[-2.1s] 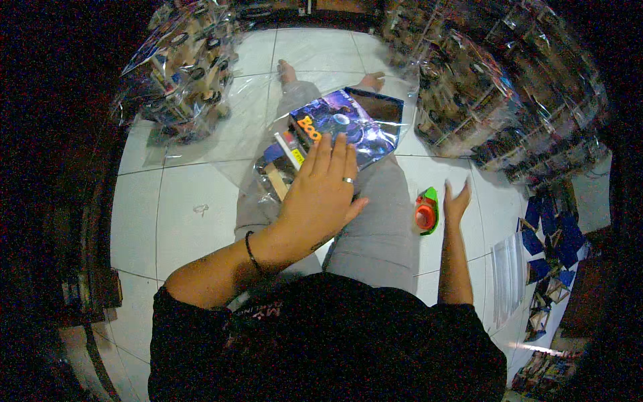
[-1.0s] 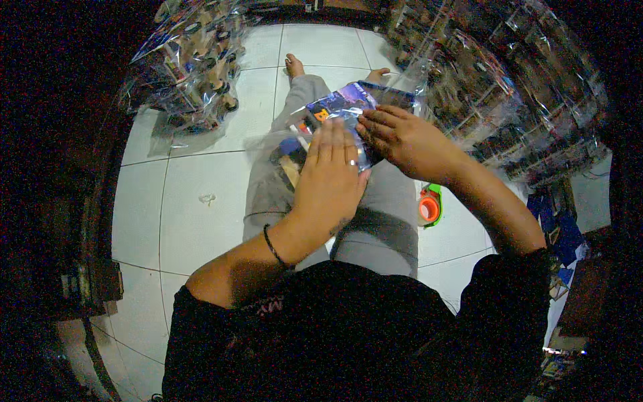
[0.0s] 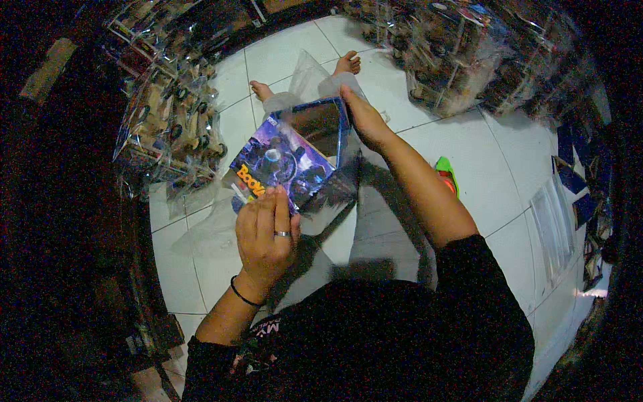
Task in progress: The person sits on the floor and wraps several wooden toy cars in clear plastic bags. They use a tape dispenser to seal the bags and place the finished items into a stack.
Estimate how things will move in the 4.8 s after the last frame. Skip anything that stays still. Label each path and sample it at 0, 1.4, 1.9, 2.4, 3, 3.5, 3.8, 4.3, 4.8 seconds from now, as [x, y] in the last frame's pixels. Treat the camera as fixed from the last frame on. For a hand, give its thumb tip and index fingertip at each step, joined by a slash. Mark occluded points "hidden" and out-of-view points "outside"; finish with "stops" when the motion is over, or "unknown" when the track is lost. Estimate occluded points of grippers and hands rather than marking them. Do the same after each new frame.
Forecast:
wooden toy truck in clear plastic bag: [289, 161] [301, 189] [329, 187] [350, 179] [292, 148] [299, 150] [281, 139] [320, 178] [298, 190]
green and orange tape dispenser: [446, 177] [224, 157] [354, 231] [423, 267] [462, 169] [454, 196] stops
left hand: [293, 214]/[279, 189] [332, 237]/[325, 215] [376, 229]/[369, 214] [388, 218]/[394, 185] [317, 242]/[332, 225] [246, 156]/[244, 150] [243, 42]/[228, 40] [209, 195]/[212, 211] [220, 200]/[212, 192]
right hand: [342, 84]/[328, 100] [254, 106]/[251, 95] [430, 204]/[393, 152] [445, 256]/[434, 222] [469, 175]/[472, 164] [297, 233]/[335, 162] [352, 206]/[362, 173] [411, 105]/[396, 98] [338, 168]/[327, 160]

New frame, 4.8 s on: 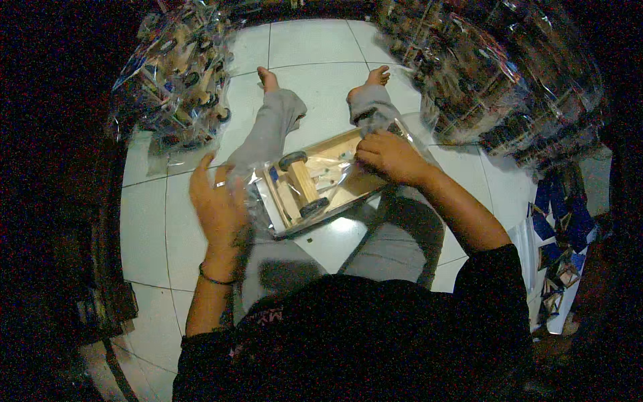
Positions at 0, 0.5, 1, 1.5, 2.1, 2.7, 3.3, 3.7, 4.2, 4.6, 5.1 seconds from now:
wooden toy truck in clear plastic bag: [327, 179] [336, 180] [354, 166] [341, 162] [345, 158] [336, 159] [344, 149] [349, 150] [337, 141] [363, 163] [361, 182]
green and orange tape dispenser: [467, 223] [467, 223] [467, 223] [468, 187] [340, 107] [351, 134] [383, 208] [462, 185] [434, 178] stops
left hand: [247, 171]/[238, 161] [332, 171]/[328, 172] [351, 161]/[338, 165] [347, 151]/[336, 157] [349, 152]/[342, 155] [352, 150]/[347, 151] [340, 142]/[337, 143] [362, 114]/[354, 106] [325, 98]/[328, 119] [342, 178]/[320, 151] [340, 216]/[311, 180]
right hand: [364, 167]/[356, 157] [347, 164]/[354, 159] [473, 173]/[502, 168] [476, 181]/[461, 187] [352, 89]/[350, 85] [384, 129]/[388, 108] [392, 219]/[392, 197] [467, 189]/[472, 186] [359, 143]/[381, 123] [395, 106]/[363, 120] [426, 122]/[405, 61]

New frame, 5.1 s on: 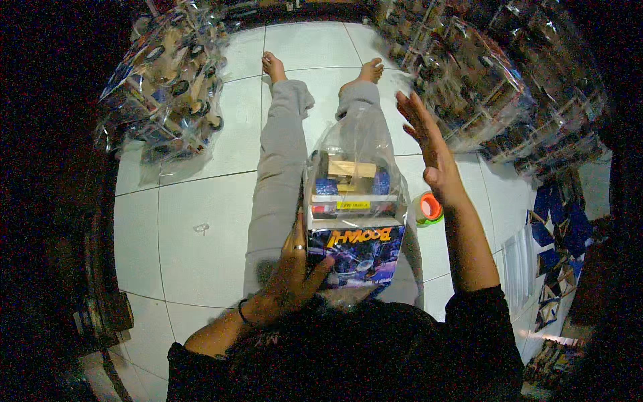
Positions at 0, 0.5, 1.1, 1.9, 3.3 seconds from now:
wooden toy truck in clear plastic bag: [354, 223] [349, 225] [346, 247] [348, 233] [365, 212]
green and orange tape dispenser: [428, 209] [428, 209] [428, 209] [428, 209] [310, 183]
left hand: [329, 260]/[300, 218] [322, 280]/[295, 235] [341, 182]/[329, 148] [344, 294]/[361, 261] [375, 273]/[373, 210]
right hand: [436, 176]/[413, 94] [375, 214]/[351, 108] [362, 215]/[348, 135] [350, 231]/[334, 208] [326, 184]/[300, 154]

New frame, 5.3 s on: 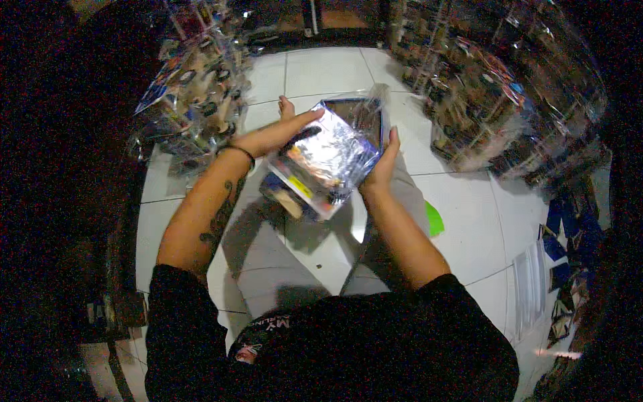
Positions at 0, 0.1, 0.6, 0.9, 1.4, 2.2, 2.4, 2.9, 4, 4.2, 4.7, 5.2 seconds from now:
wooden toy truck in clear plastic bag: [327, 156] [340, 166] [364, 200] [358, 211] [368, 210] [363, 199] [363, 208] [366, 227] [356, 215] [351, 206] [332, 226] [289, 202]
green and orange tape dispenser: [433, 219] [433, 219] [433, 219] [433, 219] [458, 189] [491, 140] [368, 148] [288, 217] [434, 214] [434, 222] stops
left hand: [330, 122]/[321, 128] [317, 160]/[315, 131] [339, 217]/[309, 175] [345, 219]/[305, 158] [371, 249]/[385, 165] [365, 245]/[373, 204] [361, 250]/[371, 214] [372, 236]/[382, 206] [379, 279]/[383, 245] [414, 267]/[393, 235] [295, 167]/[297, 154] [368, 239]/[374, 217]
right hand: [398, 135]/[372, 126] [402, 111]/[364, 115] [374, 142]/[390, 106] [387, 140]/[389, 106] [369, 260]/[375, 199] [497, 156]/[491, 143] [422, 166]/[410, 113] [336, 198]/[301, 178] [442, 221]/[443, 204] [441, 217]/[449, 203] [358, 176]/[340, 193] [304, 143]/[291, 153]

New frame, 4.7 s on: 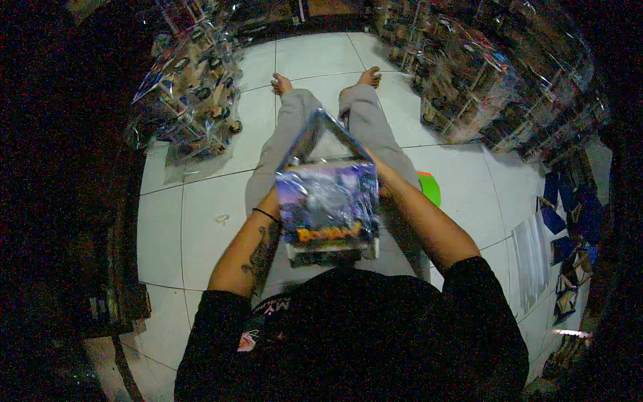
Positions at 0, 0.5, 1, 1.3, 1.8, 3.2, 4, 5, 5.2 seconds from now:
wooden toy truck in clear plastic bag: [328, 196] [282, 168] [292, 184] [278, 174] [256, 169] [252, 177] [254, 179] [258, 182] [265, 181]
left hand: [288, 139]/[290, 128] [364, 203]/[368, 180] [326, 245]/[323, 220] [252, 177]/[246, 166] [237, 152]/[236, 150] [241, 146]/[239, 145] [244, 158]/[241, 155] [250, 154]/[254, 156] [249, 168]/[246, 164]
right hand: [350, 144]/[334, 164] [294, 108]/[283, 122] [309, 123]/[281, 99] [267, 139]/[265, 123] [262, 134]/[266, 128] [262, 149]/[260, 136] [278, 144]/[268, 131] [280, 156]/[263, 146] [284, 148]/[274, 138]

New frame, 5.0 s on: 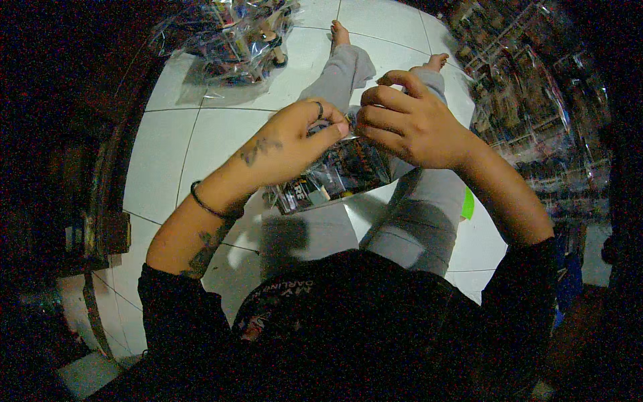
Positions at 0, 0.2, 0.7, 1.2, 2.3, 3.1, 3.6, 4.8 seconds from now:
left hand: [347, 131]/[343, 130] [338, 145]/[334, 138] [302, 162]/[295, 151] [343, 130]/[344, 135] [305, 156]/[296, 141] [347, 151]/[340, 145] [329, 163]/[323, 157] [344, 147]/[337, 138]
right hand: [376, 142]/[361, 124] [384, 134]/[376, 119] [375, 139]/[367, 125] [380, 136]/[366, 120] [378, 143]/[369, 129] [380, 144]/[367, 131] [390, 146]/[375, 129] [378, 160]/[358, 145]

